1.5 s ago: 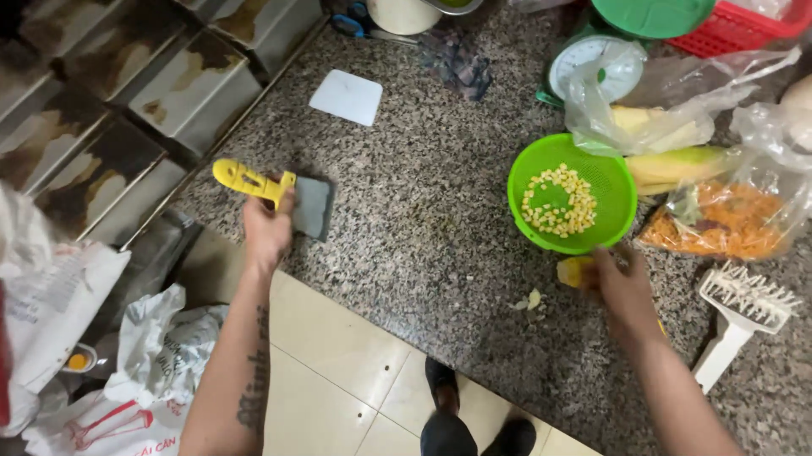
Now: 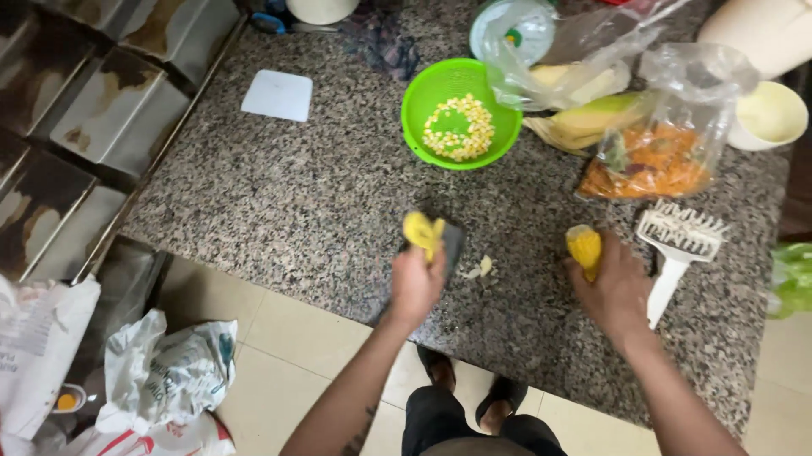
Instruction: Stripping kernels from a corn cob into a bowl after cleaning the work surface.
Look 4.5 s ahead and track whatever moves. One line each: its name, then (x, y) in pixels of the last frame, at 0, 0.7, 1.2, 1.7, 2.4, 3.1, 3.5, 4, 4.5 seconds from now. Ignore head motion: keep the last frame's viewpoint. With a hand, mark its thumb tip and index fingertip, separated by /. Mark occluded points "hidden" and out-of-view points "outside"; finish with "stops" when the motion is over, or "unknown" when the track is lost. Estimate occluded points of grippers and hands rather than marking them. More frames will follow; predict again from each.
yellow-handled metal scraper: (434, 239) (442, 203) (308, 233) (405, 236) (433, 230) (345, 192) (232, 198) (360, 168) (332, 255)
white spiked dough roller: (675, 255) (675, 255) (675, 255) (675, 255) (685, 255) (681, 268) (678, 268) (682, 268) (696, 271)
short corn cob piece: (584, 247) (610, 255) (586, 261) (568, 203) (571, 156) stops
left hand: (442, 250)/(438, 247) (450, 216)/(447, 206) (321, 237)/(310, 228) (422, 254)/(418, 245) (436, 244)/(436, 241) (353, 207)/(351, 199) (232, 202)/(234, 190) (366, 178)/(360, 166) (351, 260)/(344, 248)
right hand: (569, 265)/(603, 235) (588, 262)/(621, 239) (574, 272)/(601, 240) (566, 227)/(574, 184) (658, 303)/(715, 268) (664, 322)/(688, 294) (657, 318)/(678, 295) (661, 317)/(693, 293) (693, 330)/(726, 300)

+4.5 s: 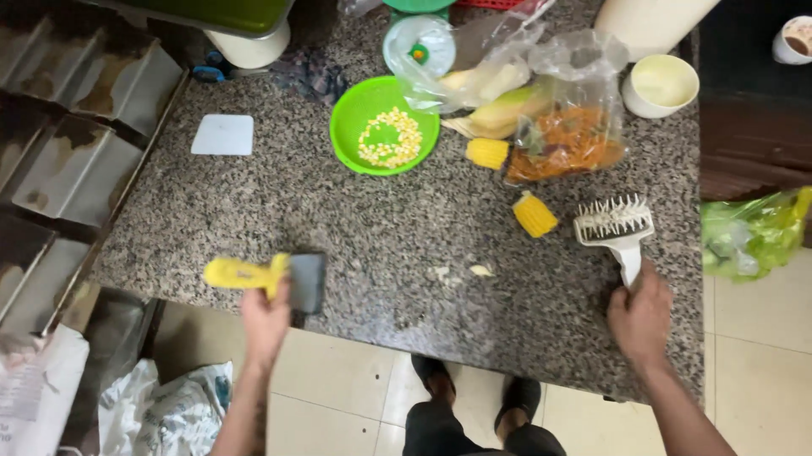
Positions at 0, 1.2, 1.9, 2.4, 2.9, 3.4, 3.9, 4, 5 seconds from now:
yellow-handled metal scraper: (275, 276) (409, 241) (341, 269) (465, 297) (465, 268) (411, 309) (490, 303) (463, 279) (494, 314)
white spiked dough roller: (622, 242) (641, 216) stops
partly stripped corn cob piece: (534, 214) (527, 217) (601, 249) (640, 279) (716, 300) (680, 249) (701, 197) (688, 214) (777, 395)
left hand: (293, 278)/(288, 269) (417, 256)/(408, 254) (363, 277)/(355, 268) (471, 302)/(464, 306) (480, 272)/(469, 261) (430, 310)/(415, 299) (503, 303)/(498, 305) (475, 283)/(463, 277) (507, 314)/(500, 329)
right hand: (624, 295)/(645, 262) (528, 233)/(541, 196) (596, 260)/(617, 230) (644, 294)/(662, 263) (725, 315)/(735, 284) (679, 261)/(703, 239) (706, 207)/(728, 193) (715, 229)/(711, 207) (811, 376)/(787, 375)

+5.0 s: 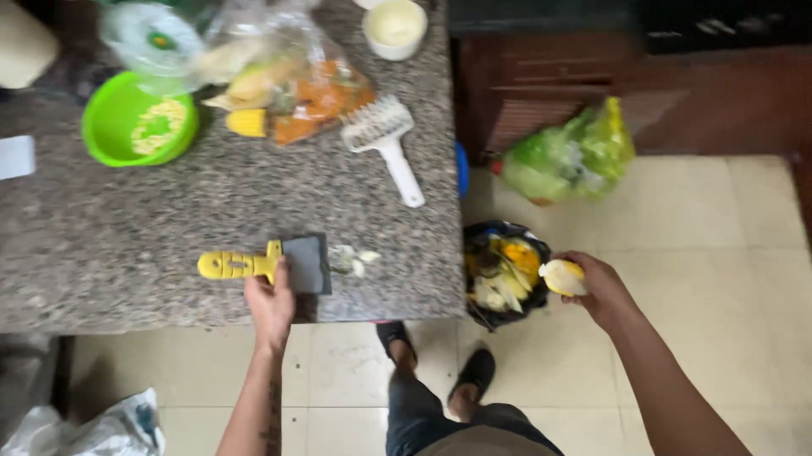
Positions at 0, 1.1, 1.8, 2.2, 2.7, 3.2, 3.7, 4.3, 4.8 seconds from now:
yellow-handled metal scraper: (273, 263) (549, 254) (540, 290) (556, 288) (557, 247) (658, 254) outside outside outside
partly stripped corn cob piece: (563, 277) (653, 373) (662, 419) (627, 403) (690, 399) (785, 443) outside outside outside
left hand: (285, 260)/(284, 276) (519, 246)/(509, 233) (501, 304)/(520, 270) (521, 277)/(509, 261) (516, 243)/(512, 236) (580, 230)/(586, 236) outside outside outside
right hand: (569, 252)/(559, 256) (672, 350)/(650, 349) (663, 435)/(661, 398) (631, 377)/(614, 371) (695, 388)/(678, 370) (804, 426)/(772, 410) outside outside outside

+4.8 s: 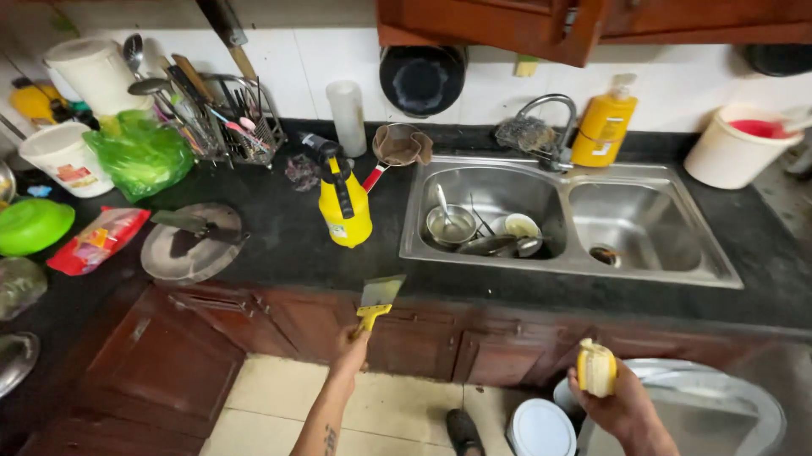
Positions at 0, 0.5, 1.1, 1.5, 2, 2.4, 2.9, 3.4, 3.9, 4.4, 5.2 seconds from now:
yellow-handled metal scraper: (374, 309) (396, 215) (398, 231) hidden hidden hidden hidden hidden hidden hidden hidden
partly stripped corn cob piece: (596, 369) (533, 252) (402, 260) (268, 450) outside hidden hidden hidden hidden hidden hidden
left hand: (364, 333)/(364, 331) (397, 259)/(385, 244) (308, 396)/(282, 390) outside unknown
right hand: (603, 353)/(588, 350) (539, 239)/(523, 241) (409, 242)/(390, 256) (264, 429)/outside outside unknown

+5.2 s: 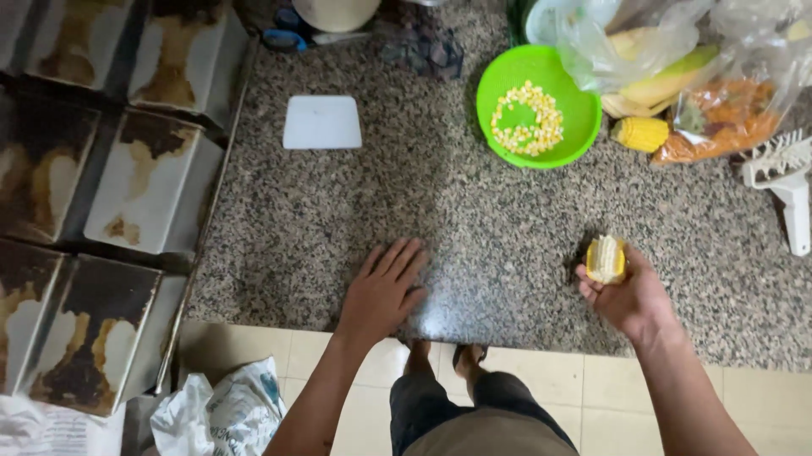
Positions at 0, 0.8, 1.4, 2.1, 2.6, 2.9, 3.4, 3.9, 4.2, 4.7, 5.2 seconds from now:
partly stripped corn cob piece: (605, 258) (625, 200) (619, 192) (619, 192) (619, 192) (619, 192) (619, 192) (619, 192) (619, 192) (598, 172) (613, 171)
white plastic dough scraper: (322, 122) (322, 122) (322, 122) (318, 126) (304, 166) (286, 243) (565, 260) (342, 220) (540, 219) (350, 180) (540, 194)
left hand: (422, 288)/(423, 249) (448, 245)/(443, 246) (473, 208)/(466, 178) (319, 149)/(300, 98) (313, 169)/(287, 157) (298, 239)/(272, 222) (562, 279)/(541, 247) (355, 215)/(326, 201) (534, 237)/(520, 204) (362, 179)/(334, 158) (531, 214)/(531, 182)
right hand: (626, 244)/(600, 243) (632, 211)/(655, 174) (742, 211)/(778, 184) (689, 244)/(716, 223) (606, 255)/(629, 231) (599, 248)/(615, 229) (695, 283)/(702, 272) (698, 277)/(712, 261) (626, 222)/(647, 185) (598, 195)/(612, 152) (615, 196)/(633, 149)

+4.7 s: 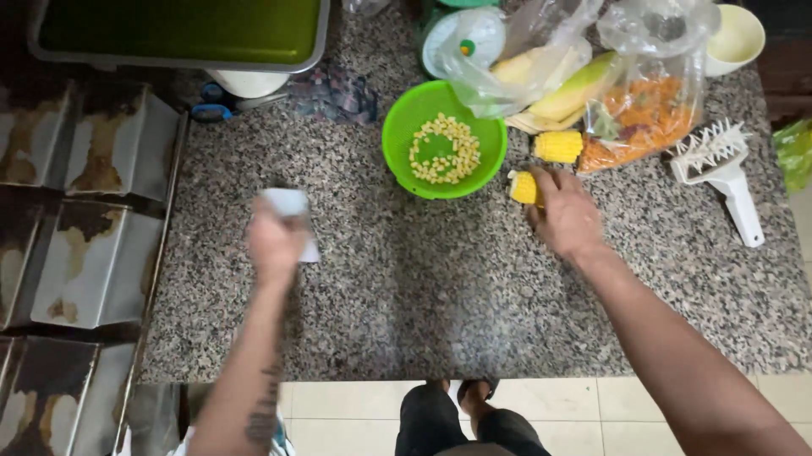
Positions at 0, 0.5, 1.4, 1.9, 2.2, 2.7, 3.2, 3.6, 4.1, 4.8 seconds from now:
partly stripped corn cob piece: (525, 187) (543, 185) (630, 231) (648, 237) stops
white plastic dough scraper: (291, 223) (474, 218) (485, 179) (372, 261) (308, 286) (296, 187) (499, 198) (427, 272) (562, 268) (438, 293)
green colander bowl with kernels: (444, 139) (444, 139) (444, 139) (444, 139) (437, 109) (572, 196) (697, 242) (724, 229) outside (424, 168)
left hand: (302, 220)/(274, 204) (463, 236)/(460, 205) (460, 197)/(454, 185) (368, 261)/(352, 251) (309, 281)/(292, 269) (295, 189)/(282, 178) (488, 207)/(494, 182) (420, 273)/(410, 248) (538, 276)/(520, 256) (434, 283)/(408, 271)
right hand: (528, 209)/(534, 168) (548, 208)/(557, 162) (627, 257)/(644, 218) (515, 155)/(528, 137) (467, 140)/(470, 139) (618, 241)/(607, 237) (715, 308)/(699, 302) (733, 273)/(710, 270) (798, 279)/(770, 273) (457, 174)/(458, 172)

